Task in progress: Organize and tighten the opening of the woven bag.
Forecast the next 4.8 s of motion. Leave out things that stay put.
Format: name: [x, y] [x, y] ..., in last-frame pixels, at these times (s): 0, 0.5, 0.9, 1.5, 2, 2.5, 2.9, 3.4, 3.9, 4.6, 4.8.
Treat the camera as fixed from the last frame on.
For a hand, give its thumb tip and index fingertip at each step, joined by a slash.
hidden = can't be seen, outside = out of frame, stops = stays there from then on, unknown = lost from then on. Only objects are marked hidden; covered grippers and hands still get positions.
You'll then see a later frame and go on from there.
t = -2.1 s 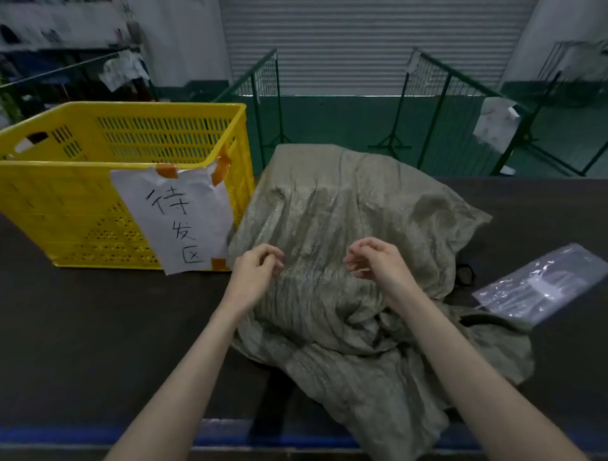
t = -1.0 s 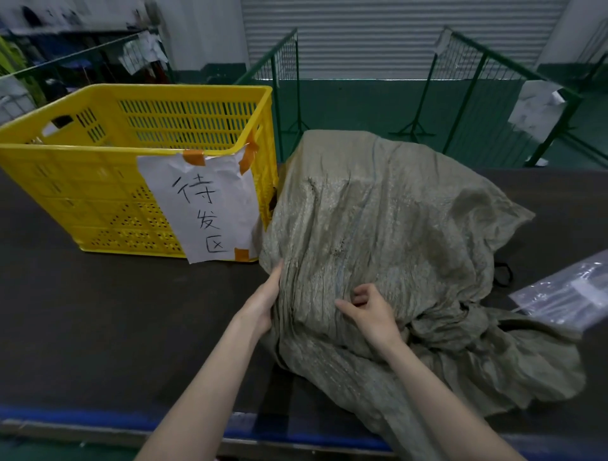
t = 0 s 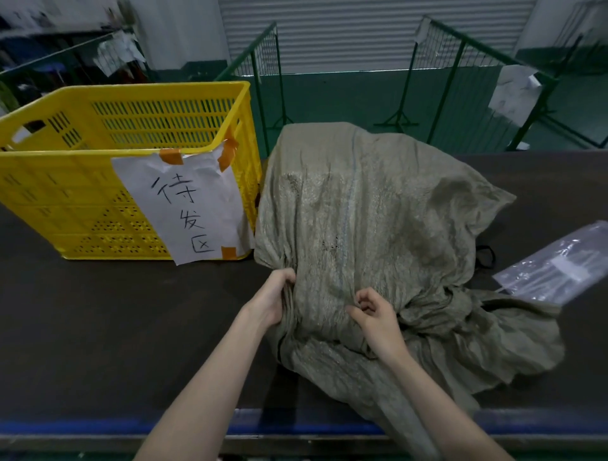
gray-green woven bag: [366, 261] [369, 263] [364, 262] [364, 271] [366, 265] [368, 269] [365, 271] [367, 271] [362, 270] [356, 270] [361, 265]
left hand: [299, 283]/[314, 282] [353, 263]/[341, 267] [324, 265]/[324, 259] [335, 261]/[326, 273] [349, 280]/[350, 285] [342, 271]/[335, 274] [343, 272]/[342, 274] [339, 272]/[331, 274] [341, 271]/[339, 275] [341, 277]/[347, 289] [339, 275]/[352, 283]
right hand: [346, 308]/[354, 309] [331, 306]/[334, 307] [374, 278]/[373, 271] [369, 300]/[383, 295] [365, 298]/[364, 293] [401, 324]/[445, 289] [411, 359]/[461, 317] [419, 392]/[431, 381] [424, 316]/[436, 341] [400, 234]/[411, 233] [381, 263]/[371, 277]

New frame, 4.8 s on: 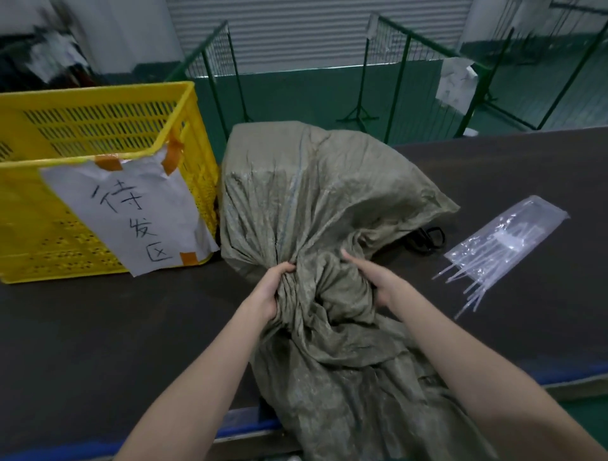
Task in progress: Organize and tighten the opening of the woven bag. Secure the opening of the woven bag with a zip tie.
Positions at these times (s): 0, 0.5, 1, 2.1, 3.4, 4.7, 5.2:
gray-green woven bag: [318, 257] [315, 256] [317, 251] [320, 243] [314, 239] stops
left hand: [298, 269]/[310, 275] [301, 259]/[289, 265] [297, 269]/[295, 275] [338, 248]/[330, 267] [317, 255]/[322, 257] [312, 259]/[314, 252] [315, 258]/[314, 255]
right hand: [336, 253]/[330, 268] [333, 269]/[323, 275] [332, 287]/[321, 286] [311, 287]/[323, 273] [332, 355]/[341, 333] [461, 292]/[456, 285] [375, 246]/[376, 246]

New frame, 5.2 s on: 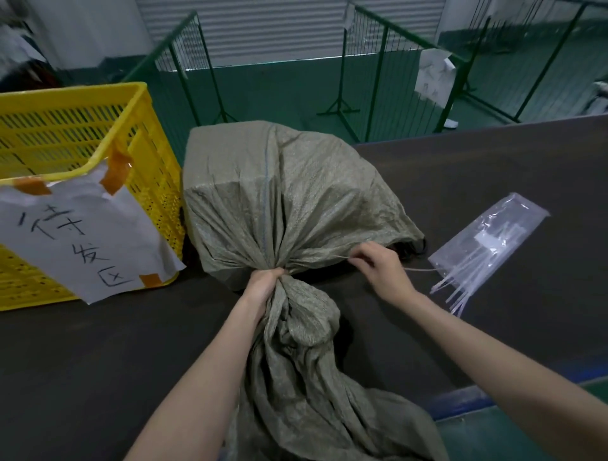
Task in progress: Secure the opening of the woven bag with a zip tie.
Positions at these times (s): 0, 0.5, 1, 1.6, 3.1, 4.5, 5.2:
white zip tie: [404, 269] [373, 266] [369, 274] [356, 269] hidden hidden [292, 243]
left hand: [288, 274]/[288, 270] [294, 264]/[298, 267] [300, 273]/[299, 275] [294, 271]/[287, 272] [226, 282]/[215, 279] [183, 275]/[190, 279] [253, 202]/[251, 206]
right hand: [351, 260]/[352, 261] [317, 257]/[311, 256] [309, 270]/[305, 270] [378, 272]/[375, 273] [295, 276]/[296, 278] [303, 278]/[312, 279] [307, 229]/[305, 229]

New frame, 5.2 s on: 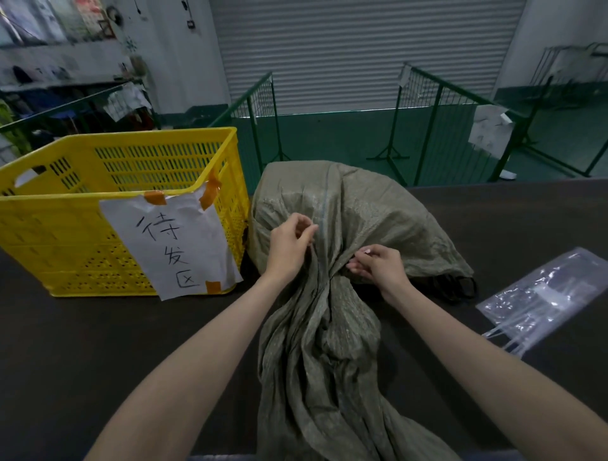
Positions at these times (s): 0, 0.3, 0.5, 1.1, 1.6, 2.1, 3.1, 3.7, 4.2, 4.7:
white zip tie: [344, 265] [335, 225] [326, 224] [327, 232] [319, 227] [331, 233] [332, 234] [336, 235] [336, 240] [342, 240]
left hand: [314, 225]/[312, 229] [333, 232]/[329, 234] [325, 228]/[322, 229] [323, 234]/[319, 236] [318, 234]/[315, 234] [322, 235]/[323, 237] [327, 236]/[329, 235] [336, 233]/[332, 237] [328, 243]/[325, 247] [326, 252]/[324, 254]
right hand: [358, 255]/[357, 255] [361, 249]/[363, 253] [354, 248]/[352, 250] [359, 246]/[363, 251] [345, 236]/[350, 241] [347, 232]/[345, 235] [330, 241]/[331, 242] [339, 225]/[340, 239] [356, 226]/[357, 241] [367, 214]/[365, 237]

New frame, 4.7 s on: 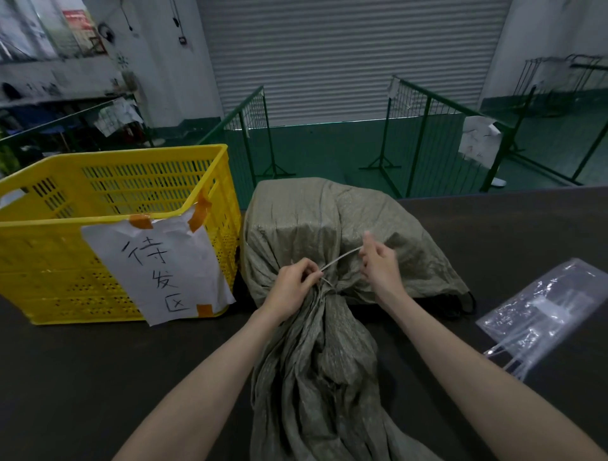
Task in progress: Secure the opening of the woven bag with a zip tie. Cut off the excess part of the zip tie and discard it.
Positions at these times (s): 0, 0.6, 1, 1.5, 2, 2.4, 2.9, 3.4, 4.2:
white zip tie: [337, 259] [344, 269] [354, 268] [356, 269] [361, 271] [355, 251] stops
black scissors: [456, 304] [456, 304] [456, 304] [456, 304] [456, 304] [456, 304] [456, 304] [447, 315] [419, 346]
left hand: [321, 272]/[318, 274] [321, 282]/[320, 282] [324, 289]/[323, 286] [322, 288]/[319, 286] [320, 288]/[318, 287] stops
right hand: [362, 233]/[361, 257] [358, 252]/[363, 278] [352, 255]/[356, 280] [351, 258]/[358, 285] [351, 266]/[356, 291] [390, 304]/[394, 311] [433, 322]/[443, 311] [435, 331]/[438, 330] [427, 368]/[441, 365]

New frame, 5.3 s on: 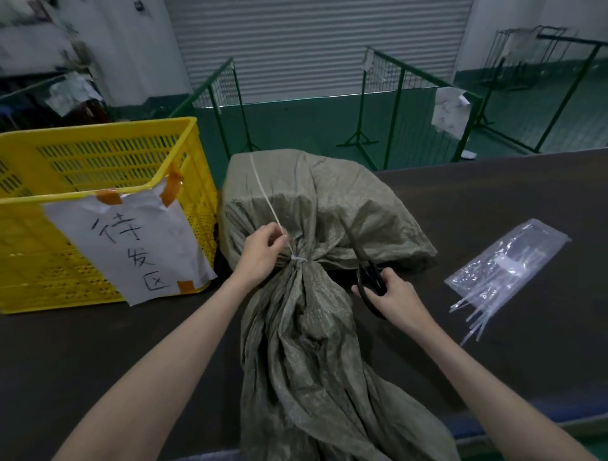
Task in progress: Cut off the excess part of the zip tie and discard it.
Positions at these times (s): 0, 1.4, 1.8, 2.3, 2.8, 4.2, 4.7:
white zip tie: [275, 216] [269, 219] [262, 218] [263, 217] [271, 213] [262, 205] [271, 201]
black scissors: [364, 266] [338, 269] [331, 270] [332, 269] [333, 269] [325, 253] [326, 246]
left hand: [286, 235]/[286, 241] [268, 218]/[272, 220] [264, 220]/[267, 221] [264, 219]/[268, 221] [275, 215]/[279, 218] [264, 202]/[264, 209] [273, 201]/[273, 206]
right hand: [352, 286]/[372, 288] [336, 277]/[354, 262] [334, 279]/[351, 265] [332, 278]/[351, 266] [334, 277]/[352, 262] [325, 265]/[337, 250] [328, 257]/[339, 237]

